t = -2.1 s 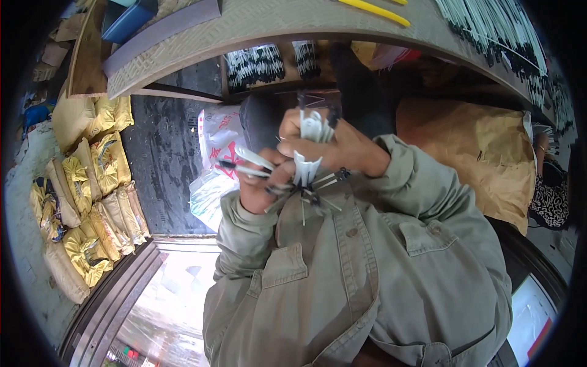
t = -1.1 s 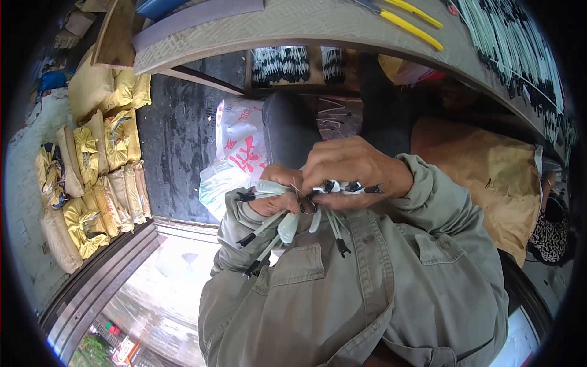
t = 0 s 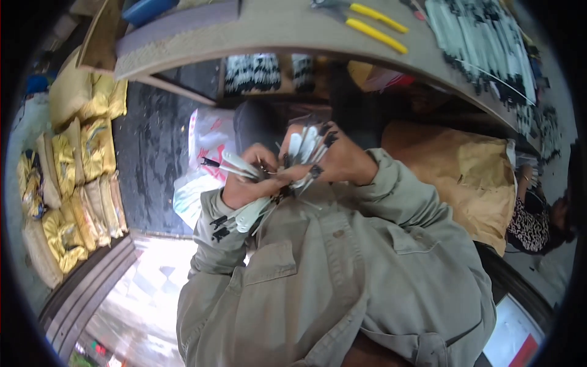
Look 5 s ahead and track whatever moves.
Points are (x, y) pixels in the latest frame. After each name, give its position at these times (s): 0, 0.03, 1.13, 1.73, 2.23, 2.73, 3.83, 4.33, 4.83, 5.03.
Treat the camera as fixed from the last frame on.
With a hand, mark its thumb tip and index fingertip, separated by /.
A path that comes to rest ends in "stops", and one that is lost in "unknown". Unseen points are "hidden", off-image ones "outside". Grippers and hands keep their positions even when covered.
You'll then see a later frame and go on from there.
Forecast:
white umbrella rib assembly: (273, 179) (278, 171) (246, 165) (243, 170) (279, 179) (289, 181) (304, 175) (307, 178) (301, 183) (298, 185)
black plastic umbrella runner: hidden hidden hidden hidden (290, 115) (297, 176) (302, 163) (305, 167) (303, 174) (298, 177)
left hand: (285, 184)/(274, 175) (286, 178)/(276, 168) (249, 180)/(254, 160) (243, 183)/(251, 163) (281, 189)/(285, 169) (292, 196)/(298, 169) (308, 182)/(294, 163) (309, 186)/(298, 174) (298, 195)/(290, 177) (297, 196)/(287, 178)
right hand: (291, 175)/(294, 154) (292, 173)/(296, 151) outside outside (313, 111)/(281, 112) (360, 143)/(317, 97) (314, 173)/(309, 158) (316, 173)/(297, 159) (316, 167)/(300, 166) (311, 170)/(297, 168)

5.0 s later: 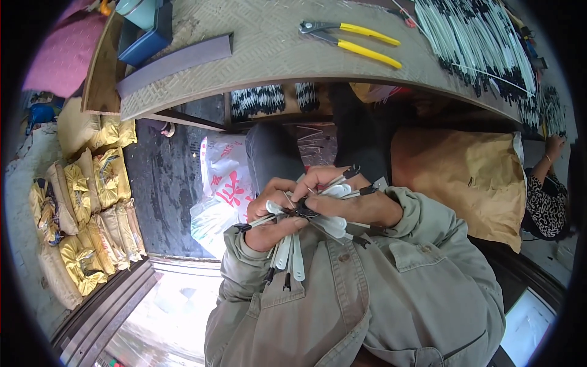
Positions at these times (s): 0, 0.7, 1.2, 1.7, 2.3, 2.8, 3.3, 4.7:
white umbrella rib assembly: (303, 216) (304, 213) (301, 211) (302, 218) (307, 223) (313, 236) (314, 239) (290, 184)
black plastic umbrella runner: (302, 208) (303, 205) (299, 203) (302, 210) (309, 215) (315, 230) (316, 233) (296, 187)
left hand: (303, 225)/(293, 209) (305, 222)/(295, 210) (296, 216)/(294, 192) (297, 224)/(299, 203) (298, 228)/(295, 209) (304, 241)/(301, 220) (301, 236)/(299, 228) (290, 200)/(283, 175)
right hand: (312, 202)/(299, 202) (312, 205)/(300, 200) (312, 218)/(298, 176) (312, 225)/(308, 190) (318, 228)/(311, 205) (326, 242)/(313, 220) (326, 245)/(314, 224) (298, 203)/(306, 179)

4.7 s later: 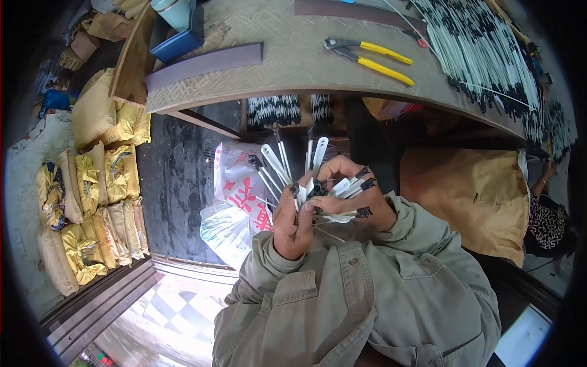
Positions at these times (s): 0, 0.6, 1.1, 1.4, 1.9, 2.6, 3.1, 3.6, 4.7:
white umbrella rib assembly: (310, 186) (291, 206) (298, 234) (301, 234) (294, 193) (294, 210) (297, 217) (311, 227) (304, 220)
black plastic umbrella runner: (316, 190) (293, 212) (297, 238) (302, 237) (295, 202) (293, 216) (298, 221) (309, 233) (303, 222)
yellow-handled pliers: (367, 55) (367, 55) (367, 55) (367, 55) (367, 55) (360, 179) (354, 194) (369, 223) (356, 200)
left hand: (309, 202)/(303, 178) (307, 222)/(297, 199) (319, 249)/(306, 222) (322, 241)/(311, 219) (312, 201)/(301, 194) (321, 224)/(309, 199) (327, 230)/(315, 203) (332, 249)/(331, 205) (327, 235)/(322, 194)
right hand: (317, 204)/(325, 182) (356, 217)/(317, 191) (313, 239)/(315, 230) (312, 233)/(322, 222) (349, 128)/(350, 122) (366, 171)/(353, 161) (355, 178)/(356, 176) (373, 230)/(380, 236) (358, 198)/(363, 187)

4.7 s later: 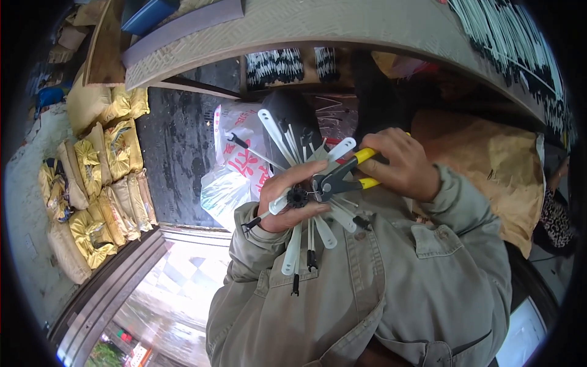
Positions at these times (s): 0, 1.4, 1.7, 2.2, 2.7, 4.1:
white umbrella rib assembly: (298, 195) (292, 188) (302, 196) (297, 198) (282, 188) (313, 196)
black plastic umbrella runner: (297, 197) (292, 197) (303, 204) (297, 203) hidden (313, 203)
yellow-handled pliers: (358, 172) (339, 177) (360, 178) (353, 174) (350, 164) (370, 192)
left hand: (325, 210)/(318, 165) (323, 215)/(305, 173) (329, 230)/(320, 180) (320, 232)/(313, 177) (297, 204)/(297, 173) (339, 235)/(329, 177)
right hand: (362, 168)/(367, 156) (348, 181)/(340, 169) (377, 176)/(366, 165) (376, 169)/(368, 159) (370, 174)/(360, 163) (396, 192)/(378, 181)

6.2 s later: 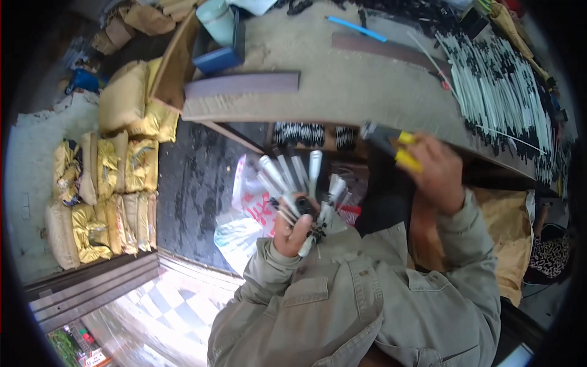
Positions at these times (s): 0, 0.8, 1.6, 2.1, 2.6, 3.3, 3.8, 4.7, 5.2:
white umbrella rib assembly: (301, 195) (287, 37) stops
black plastic umbrella runner: (304, 206) (261, 94) stops
yellow-handled pliers: (400, 149) (416, 92) (421, 91) stops
small bunch of white umbrella ribs: hidden hidden hidden hidden hidden hidden (477, 107) (372, 137) (367, 140)
left hand: (308, 217)/(302, 193) outside (230, 41)/(221, 42) (231, 36)/(218, 30) (307, 185)/(309, 180) (349, 215)/(354, 209) (356, 213)/(360, 208) (365, 84)/(368, 91) (356, 82)/(358, 80)
right hand: (406, 164)/(413, 149) (429, 110)/(435, 106) (436, 107)/(439, 104) (433, 109)/(437, 106) (492, 97)/(494, 102) (475, 74)/(477, 71) (477, 116)/(479, 120) (390, 214)/(396, 195) (494, 104)/(491, 103)

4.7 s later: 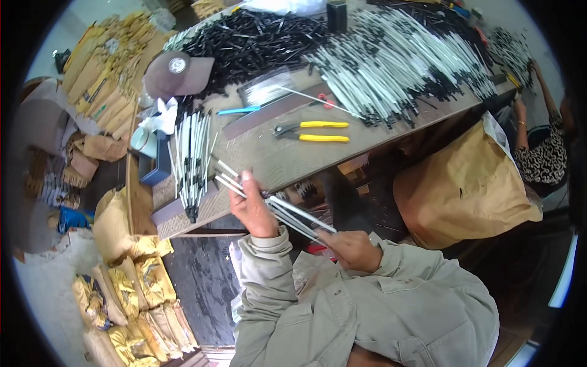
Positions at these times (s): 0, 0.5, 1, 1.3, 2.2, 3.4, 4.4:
small bunch of white umbrella ribs: (273, 204) (270, 209) (231, 239) (286, 229) (329, 212) (333, 181) (297, 222)
white umbrella rib with black joints: hidden hidden hidden (370, 55) (431, 122) (352, 182) hidden
left hand: (243, 175)/(252, 175) (236, 177)/(243, 171) (188, 247)/(191, 232) (269, 215)/(279, 203) (327, 186)/(340, 184) (328, 166)/(337, 157) (288, 210)/(302, 204)
right hand: (333, 245)/(324, 231) (372, 89)/(370, 91) (377, 56)/(379, 60) (379, 62)/(383, 65) (432, 138)/(433, 132) (365, 199)/(366, 189) (460, 138)/(458, 130)

